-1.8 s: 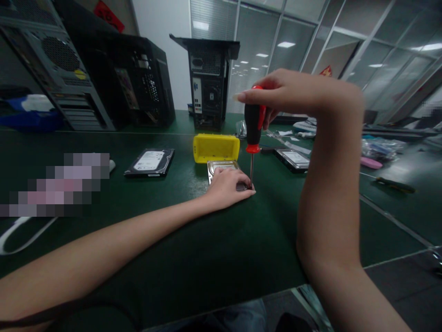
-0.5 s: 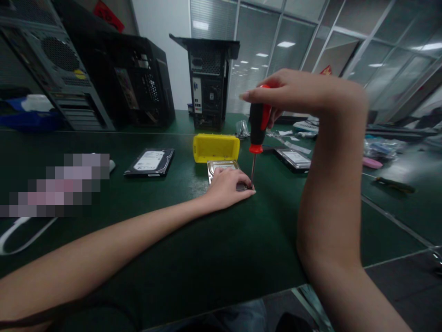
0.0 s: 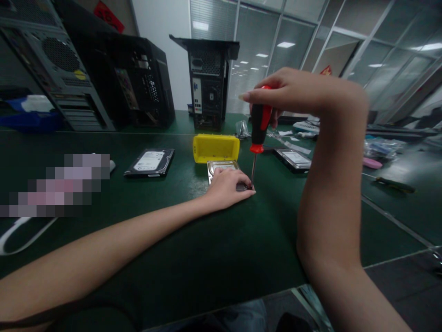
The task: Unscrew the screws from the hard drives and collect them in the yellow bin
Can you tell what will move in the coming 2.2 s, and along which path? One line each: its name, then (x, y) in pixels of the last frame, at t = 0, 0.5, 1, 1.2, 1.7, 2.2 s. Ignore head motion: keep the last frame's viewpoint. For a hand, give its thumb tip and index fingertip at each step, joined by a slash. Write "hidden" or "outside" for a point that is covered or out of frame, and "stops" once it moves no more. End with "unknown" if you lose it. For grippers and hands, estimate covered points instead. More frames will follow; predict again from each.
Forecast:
red and black screwdriver: (258, 131) (260, 131) (263, 130) (263, 132) (268, 133) (267, 134)
right hand: (241, 98)/(256, 115) (244, 91)/(262, 117) (254, 95)/(260, 114) (251, 99)/(260, 117) (259, 102)/(257, 110) (258, 104)/(258, 111)

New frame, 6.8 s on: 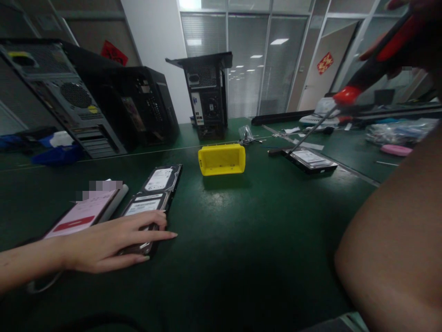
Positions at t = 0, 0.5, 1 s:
left hand: (141, 252)/(174, 236) (136, 254)/(171, 230) (195, 170)/(198, 164)

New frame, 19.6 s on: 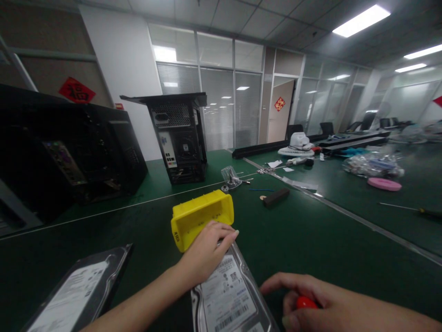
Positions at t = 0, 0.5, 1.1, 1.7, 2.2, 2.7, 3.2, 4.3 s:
red and black screwdriver: (306, 305) (306, 304) (306, 294) (271, 248) (265, 252) (276, 256) (288, 260) (273, 253)
small screw: hidden hidden (254, 254) (254, 254) (246, 248) (239, 241) (232, 236) (224, 236)
left hand: (238, 233)/(241, 239) (223, 216)/(232, 223) (229, 229)/(235, 233) (224, 228)/(231, 235) (224, 229)/(231, 235) (224, 229)/(231, 236) (224, 229)/(231, 235) (223, 230)/(229, 241)
right hand: (282, 320)/(262, 297) (283, 320)/(261, 297) (281, 307)/(273, 308) (263, 254)/(256, 252) (258, 255)/(248, 257) (256, 262)/(247, 262) (238, 237)/(235, 240) (226, 238)/(229, 238)

